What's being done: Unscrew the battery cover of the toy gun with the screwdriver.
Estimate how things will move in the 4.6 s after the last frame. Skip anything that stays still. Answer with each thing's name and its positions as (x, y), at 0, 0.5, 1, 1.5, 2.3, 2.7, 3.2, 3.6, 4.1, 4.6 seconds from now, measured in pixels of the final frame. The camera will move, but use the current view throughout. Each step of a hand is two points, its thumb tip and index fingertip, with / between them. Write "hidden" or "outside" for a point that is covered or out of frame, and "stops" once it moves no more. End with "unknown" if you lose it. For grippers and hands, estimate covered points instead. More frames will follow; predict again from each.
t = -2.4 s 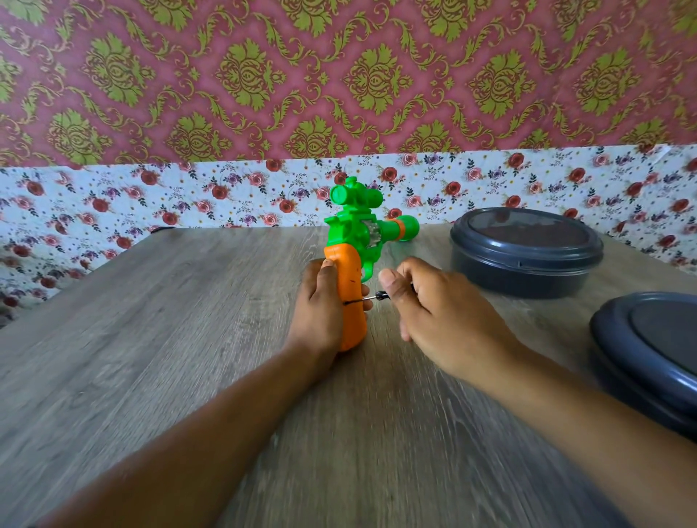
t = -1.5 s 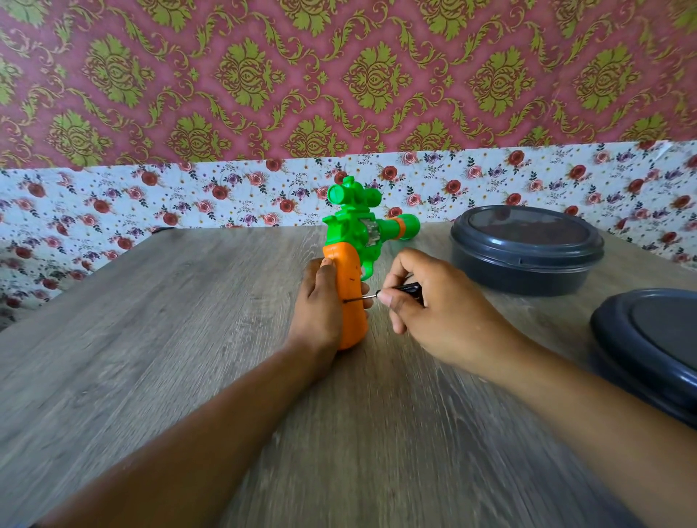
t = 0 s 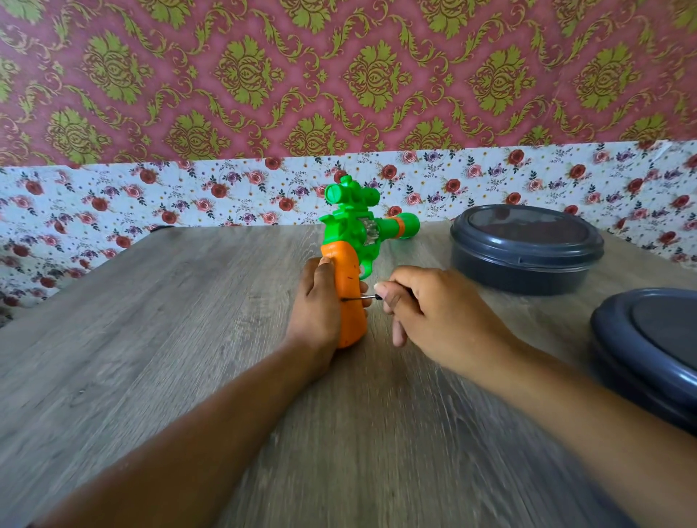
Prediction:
small black-handled screwdriver: (378, 296) (380, 294) (387, 292) (391, 296) (388, 308) (388, 285) (387, 295) (384, 302) (369, 318) (431, 310)
left hand: (326, 255)/(349, 258) (325, 253)/(350, 257) (325, 254)/(347, 257) (326, 253)/(349, 254) (326, 252)/(351, 257) (328, 253)/(352, 266) (330, 257)/(353, 262) (335, 260)/(358, 268) stops
right hand: (375, 281)/(389, 312) (380, 267)/(393, 303) (368, 290)/(385, 303) (367, 289)/(392, 310) (372, 305)/(390, 314) (360, 290)/(369, 285) (364, 291)/(368, 295) (362, 292)/(364, 292) (371, 323)/(373, 309) (414, 312)/(421, 316)

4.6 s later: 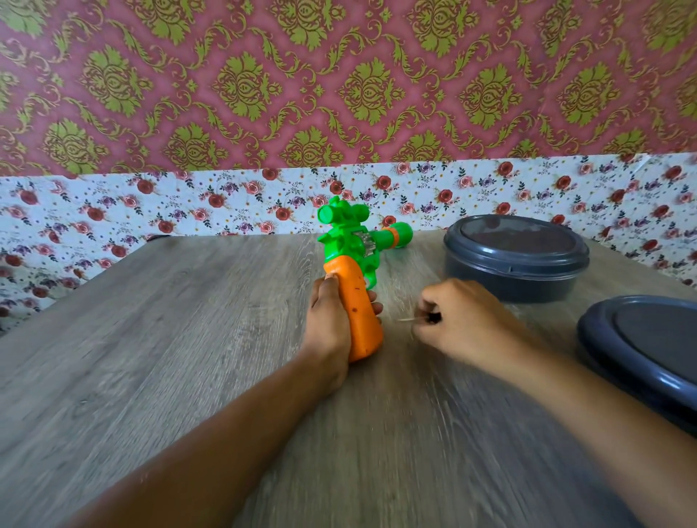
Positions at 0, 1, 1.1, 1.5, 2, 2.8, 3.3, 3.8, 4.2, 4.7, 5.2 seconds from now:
green and orange toy gun: (353, 254) (339, 261) (338, 264) (330, 273) (334, 275) (336, 275) (338, 273) (338, 273) (336, 273) (336, 272) (341, 247)
small black-handled screwdriver: (427, 318) (449, 305) (450, 311) (447, 324) (449, 324) (447, 327) (446, 326) (444, 328) (444, 327) (447, 325) (425, 278)
orange battery cover: (360, 312) (348, 316) (349, 319) (342, 321) (349, 321) (356, 333) (326, 334) (284, 347) (308, 360) stops
blue AA battery: hidden hidden hidden hidden hidden hidden (351, 323) (351, 323) (351, 323) (351, 323) (333, 297)
blue AA battery: hidden hidden hidden hidden hidden hidden hidden (339, 327) (339, 327) (331, 313) (324, 301)
left hand: (333, 272)/(359, 279) (351, 282)/(332, 291) (349, 286)/(329, 300) (347, 294)/(322, 332) (347, 294)/(314, 341) (365, 301)/(326, 336) (347, 321)/(327, 332) (287, 332)/(286, 343) (349, 290)/(291, 323) (353, 301)/(311, 316) (316, 261)/(319, 272)
right hand: (410, 320)/(418, 324) (446, 300)/(443, 306) (446, 307)/(444, 311) (443, 324)/(442, 322) (444, 304)/(457, 313) (448, 323)/(462, 326) (444, 324)/(455, 324) (440, 326)/(457, 326) (441, 325)/(459, 327) (446, 320)/(457, 327) (428, 272)/(425, 265)

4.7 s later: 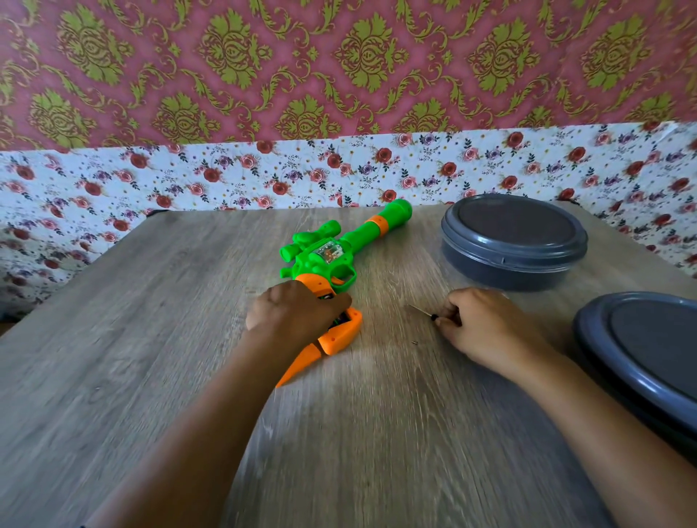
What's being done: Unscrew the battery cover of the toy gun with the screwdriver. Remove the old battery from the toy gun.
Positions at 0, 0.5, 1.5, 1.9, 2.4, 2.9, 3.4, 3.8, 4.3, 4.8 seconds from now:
green and orange toy gun: (329, 261) (333, 237) (330, 237) (330, 236) (332, 236) (335, 234) (320, 232) (314, 236) (326, 235) (334, 236)
small black-handled screwdriver: (435, 317) (412, 278) (338, 270) (336, 269) (331, 271) (316, 271) (329, 240) (334, 234) (339, 268) (408, 300)
blue AA battery: (342, 318) (323, 293) (319, 290) (318, 292) (322, 290) (325, 294) (323, 287) (320, 284) (321, 288) (388, 327)
blue AA battery: (321, 308) (314, 295) (308, 291) (308, 291) (312, 291) (314, 292) (309, 288) (306, 286) (310, 289) (313, 290)
left hand: (345, 292)/(305, 303) (307, 254)/(312, 262) (293, 258)/(312, 256) (292, 254)/(310, 254) (296, 255)/(314, 253) (301, 252)/(319, 265) (296, 249)/(316, 257) (297, 247)/(314, 256) (293, 253)/(315, 255) (297, 258)/(316, 258)
right hand: (434, 312)/(444, 318) (416, 271)/(412, 265) (327, 266)/(331, 261) (343, 257)/(341, 262) (335, 262)/(342, 264) (315, 259)/(326, 266) (321, 210)/(329, 239) (336, 200)/(335, 228) (313, 271)/(328, 275) (377, 320)/(381, 318)

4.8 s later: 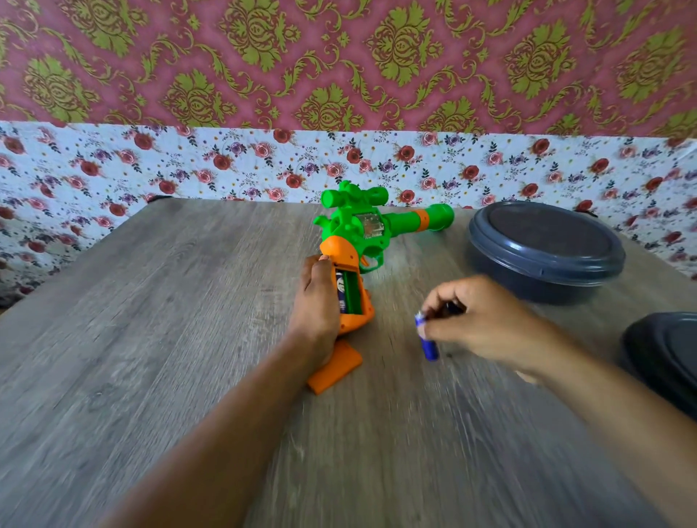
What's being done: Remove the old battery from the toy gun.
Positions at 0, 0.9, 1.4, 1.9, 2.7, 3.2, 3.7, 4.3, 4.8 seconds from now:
green and orange toy gun: (362, 235) (353, 235) (355, 234) (357, 236) (343, 234) (344, 231) (354, 235) stops
small black-handled screwdriver: (451, 309) (388, 227) (369, 258) (369, 266) (357, 248) (364, 240) (403, 224) (460, 253) (473, 305)
blue AA battery: (427, 337) (452, 352) stops
blue AA battery: (341, 292) (340, 293) (338, 291) (339, 292) (337, 291) (343, 288) (350, 291) (439, 278) (478, 346)
right hand: (414, 329)/(420, 327) (368, 234)/(360, 234) (367, 258)/(356, 249) (366, 266)/(359, 259) (348, 242)/(346, 248) (359, 221)/(357, 238) (386, 226)/(374, 241) (435, 256)/(417, 258) (444, 334)/(457, 330)

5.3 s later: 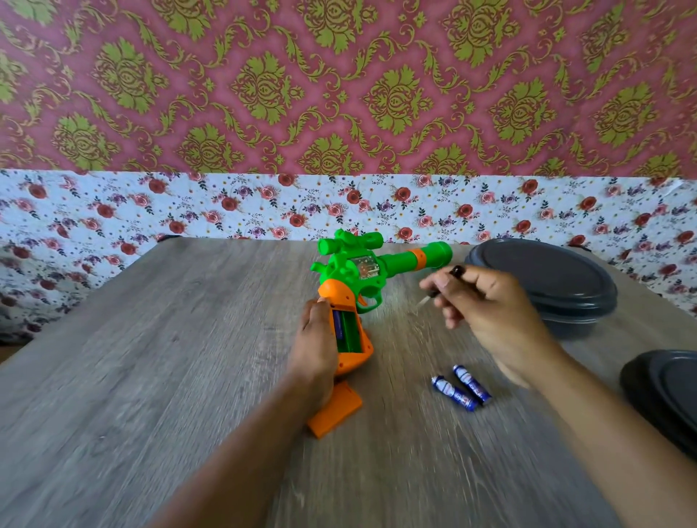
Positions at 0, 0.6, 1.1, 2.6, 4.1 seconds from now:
green and orange toy gun: (358, 275) (359, 275) (363, 272) (366, 276) (372, 294)
small black-handled screwdriver: (441, 286) (377, 316) (368, 306) (417, 305) (459, 448)
blue AA battery: (338, 329) (342, 332) (345, 334) (377, 328) (427, 401)
left hand: (320, 296)/(341, 301) (331, 292)/(348, 308) (330, 295)/(349, 300) (344, 295)/(354, 307) (442, 393)/(406, 317)
right hand: (435, 276)/(420, 288) (373, 306)/(359, 313) (360, 302)/(346, 300) (381, 306)/(383, 317) (437, 453)/(430, 425)

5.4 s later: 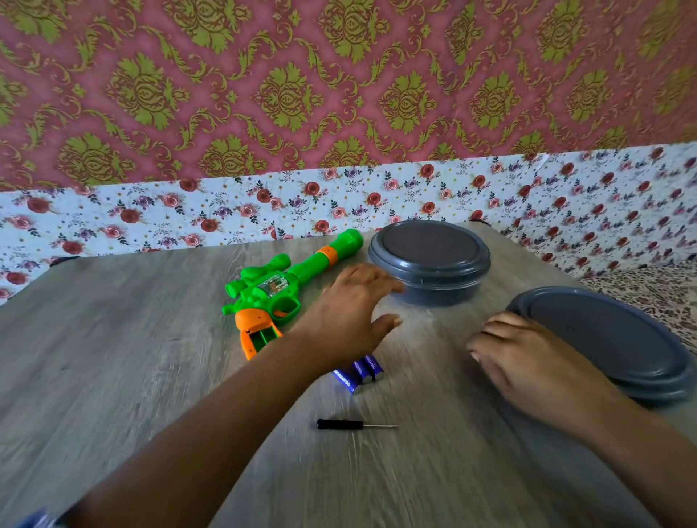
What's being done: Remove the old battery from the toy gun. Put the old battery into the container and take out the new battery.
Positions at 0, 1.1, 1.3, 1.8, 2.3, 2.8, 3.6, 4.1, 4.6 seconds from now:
round clear plastic container: (429, 282) (408, 294) (410, 293) (409, 295) (408, 295) (415, 303) (420, 298) stops
round grey container lid: (429, 248) (411, 264) (413, 263) (411, 265) (412, 264) (408, 245) (430, 245) (440, 248) (440, 248)
left hand: (401, 315)/(406, 280) (379, 319)/(354, 243) (388, 320)/(359, 248) (383, 305)/(342, 251) (380, 306)/(350, 259) (398, 327)/(349, 252) (411, 324)/(369, 256) (359, 389)/(344, 328) (366, 381)/(357, 314)
right hand: (476, 365)/(475, 370) (381, 309)/(389, 257) (380, 306)/(387, 260) (386, 305)/(411, 302) (372, 297)/(389, 270) (395, 266)/(397, 240) (441, 262)/(442, 239) (371, 382)/(353, 359) (373, 394)/(357, 363)

